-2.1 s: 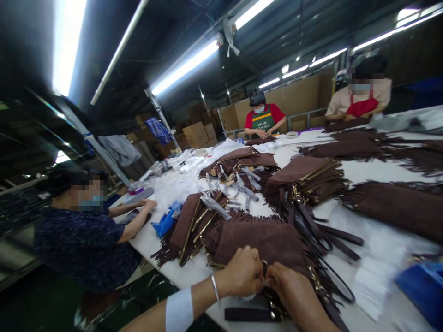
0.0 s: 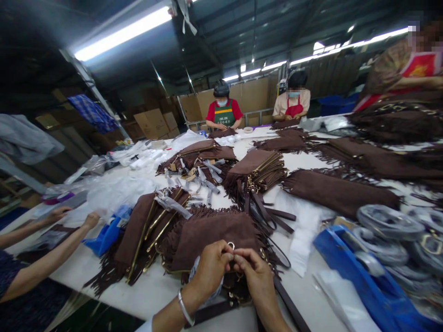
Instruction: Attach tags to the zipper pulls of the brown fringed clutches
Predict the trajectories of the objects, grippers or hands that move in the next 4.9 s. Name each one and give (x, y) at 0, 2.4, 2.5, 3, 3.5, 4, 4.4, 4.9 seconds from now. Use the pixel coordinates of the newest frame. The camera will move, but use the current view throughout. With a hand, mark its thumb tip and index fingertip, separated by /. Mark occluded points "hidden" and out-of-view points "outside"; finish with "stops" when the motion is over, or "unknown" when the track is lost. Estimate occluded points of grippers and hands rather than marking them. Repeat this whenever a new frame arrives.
coiled strap in plastic wrap: (201, 277) (201, 261) (199, 259) (209, 291) outside (236, 302) (235, 276) (248, 274)
left hand: (231, 257)/(234, 259) (234, 255)/(237, 260) (233, 254)/(239, 257) (204, 280)/(210, 269) (214, 272)/(215, 264) (208, 254)/(209, 256) (209, 256)/(213, 254) (213, 247)/(217, 247)
right hand: (238, 255)/(235, 254) (239, 254)/(242, 257) (240, 255)/(240, 252) (235, 293)/(234, 288) (258, 310)/(253, 296) (236, 283)/(233, 276) (241, 260)/(241, 258) (247, 263)/(246, 265)

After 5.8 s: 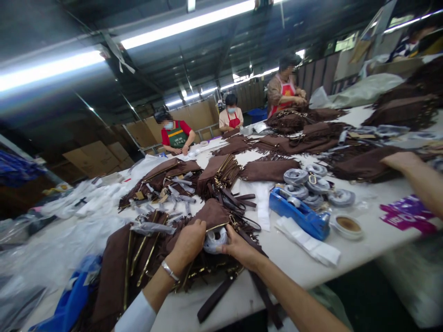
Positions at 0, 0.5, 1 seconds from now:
left hand: (198, 233)/(203, 232) (194, 230)/(200, 230) (209, 238)/(211, 237)
right hand: (219, 251)/(216, 225) (218, 248)/(216, 228) (217, 240)/(215, 241)

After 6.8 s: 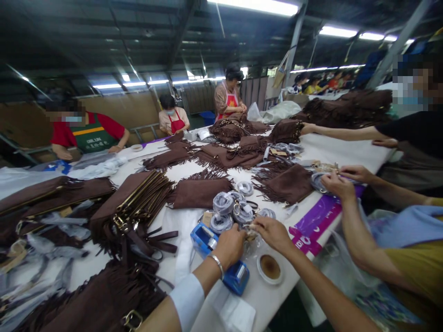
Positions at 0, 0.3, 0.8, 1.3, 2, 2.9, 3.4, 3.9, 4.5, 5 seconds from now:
brown paper tag with white string: (252, 245) (253, 243) (269, 234) (160, 230) hidden hidden hidden hidden hidden hidden
left hand: (241, 241)/(246, 238) (242, 236)/(248, 228) (235, 235)/(244, 216) (169, 266)/(182, 264) outside outside outside outside outside outside
right hand: (252, 227)/(252, 231) (260, 212)/(256, 217) (252, 193)/(248, 197) (164, 232)/(162, 230) outside outside outside outside outside outside

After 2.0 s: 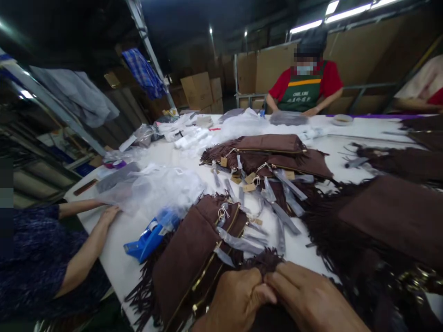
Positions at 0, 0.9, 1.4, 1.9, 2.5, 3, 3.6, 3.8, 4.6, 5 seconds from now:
brown fringed clutch: (186, 258) (198, 237) (197, 235) (196, 238) (195, 244) (193, 245) stops
left hand: (275, 295)/(262, 305) (213, 226)/(219, 231) (223, 231)/(225, 232) (228, 223)/(222, 229) (222, 219)/(219, 224) (220, 219)/(217, 224) (220, 215)/(218, 224) (223, 217)/(221, 226) (171, 193)/(160, 205) (211, 217)/(211, 226)
right hand: (281, 286)/(275, 298) (229, 232)/(228, 235) (234, 223)/(232, 225) (242, 220)/(241, 224) (229, 222)/(227, 230) (226, 223)/(224, 233) (223, 224)/(219, 231) (220, 227)/(218, 232) (221, 224)/(218, 233) (225, 230)/(223, 235)

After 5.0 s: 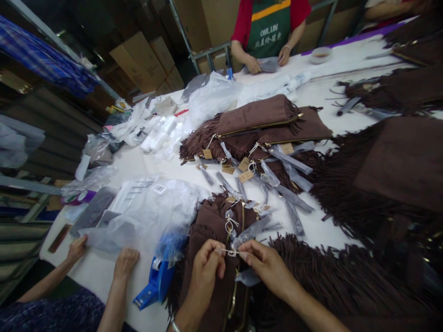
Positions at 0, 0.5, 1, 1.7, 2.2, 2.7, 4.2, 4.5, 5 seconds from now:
brown paper tag with white string: (230, 253) (229, 242) (237, 244) (236, 244) (238, 247) (239, 249) (244, 271) (242, 274) (232, 279)
left hand: (219, 248)/(224, 257) (222, 241)/(223, 241) (240, 249)/(239, 253) (236, 249)/(237, 252) (238, 250)/(238, 256) (234, 249)/(233, 253) (235, 280)/(237, 251) (248, 289)/(243, 259) (241, 289)/(240, 282)
right hand: (241, 254)/(240, 258) (236, 250)/(234, 256) (241, 245)/(236, 247) (241, 242)/(239, 250) (242, 247)/(237, 250) (245, 246)/(242, 249) (246, 253)/(247, 254) (246, 253)/(246, 252) (245, 275)/(242, 273)

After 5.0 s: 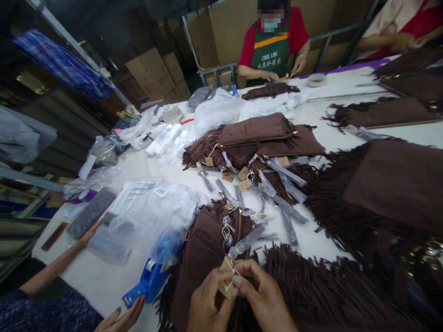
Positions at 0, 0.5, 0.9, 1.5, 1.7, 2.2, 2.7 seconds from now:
brown fringed clutch: (200, 266) (204, 268) (210, 264) (211, 258) (208, 255) (208, 257) (203, 257)
brown paper tag with white string: (226, 279) (197, 275) (204, 269) (201, 273) (197, 269) (195, 270) (191, 278)
left hand: (234, 289)/(234, 282) (187, 272)/(189, 269) (200, 265)/(210, 263) (197, 259)/(210, 259) (192, 252)/(211, 231) (196, 249)/(214, 238) (186, 252)/(222, 240)
right hand: (239, 277)/(236, 275) (243, 267)/(229, 249) (226, 241)/(227, 235) (241, 227)/(245, 213) (233, 238)/(224, 232) (253, 232)/(256, 223) (227, 247)/(218, 244)

